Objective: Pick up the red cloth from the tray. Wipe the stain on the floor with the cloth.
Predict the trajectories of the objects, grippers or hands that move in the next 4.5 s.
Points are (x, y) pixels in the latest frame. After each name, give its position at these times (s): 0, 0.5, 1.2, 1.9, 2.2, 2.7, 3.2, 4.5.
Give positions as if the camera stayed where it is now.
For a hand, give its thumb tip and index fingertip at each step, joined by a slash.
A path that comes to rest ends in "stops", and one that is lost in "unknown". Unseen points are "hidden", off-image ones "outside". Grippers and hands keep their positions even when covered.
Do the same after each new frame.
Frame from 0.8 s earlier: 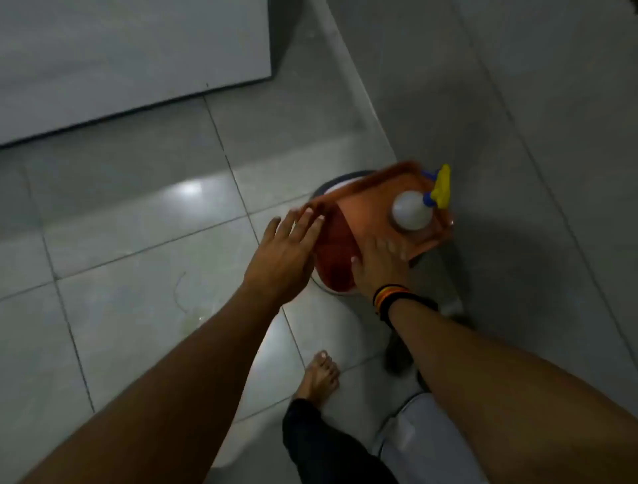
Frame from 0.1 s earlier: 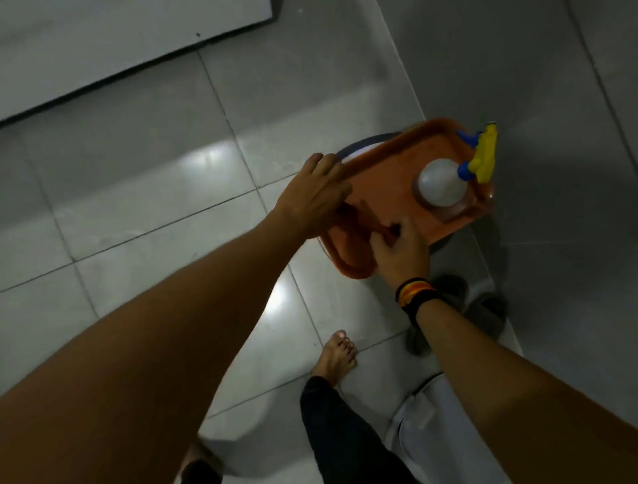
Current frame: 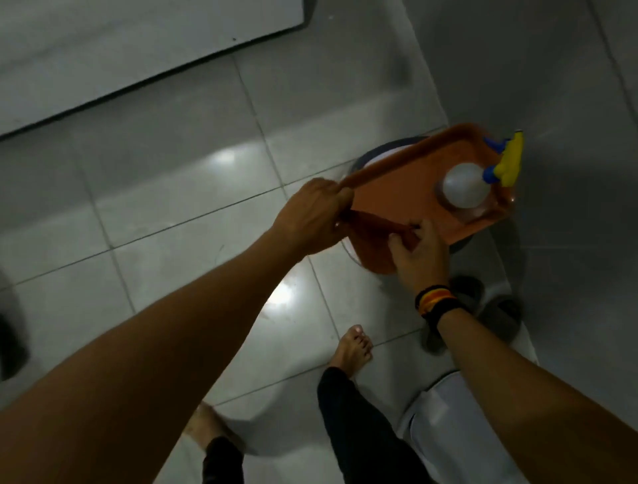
red cloth: (376, 237) (272, 339) (229, 315) (234, 321) (220, 265) (229, 266) (218, 326) (220, 331)
left hand: (349, 224)/(340, 211) (264, 353)/(262, 354) (229, 345)/(185, 323) (217, 342)/(173, 314) (218, 341)/(174, 316) (217, 341)/(174, 315) (217, 341)/(173, 315) (219, 339)/(216, 322)
right hand: (391, 234)/(403, 227) (281, 306)/(292, 299) (220, 316)/(217, 298) (233, 324)/(223, 306) (213, 258)/(220, 239) (223, 259)/(230, 240) (221, 336)/(205, 325) (224, 335)/(229, 325)

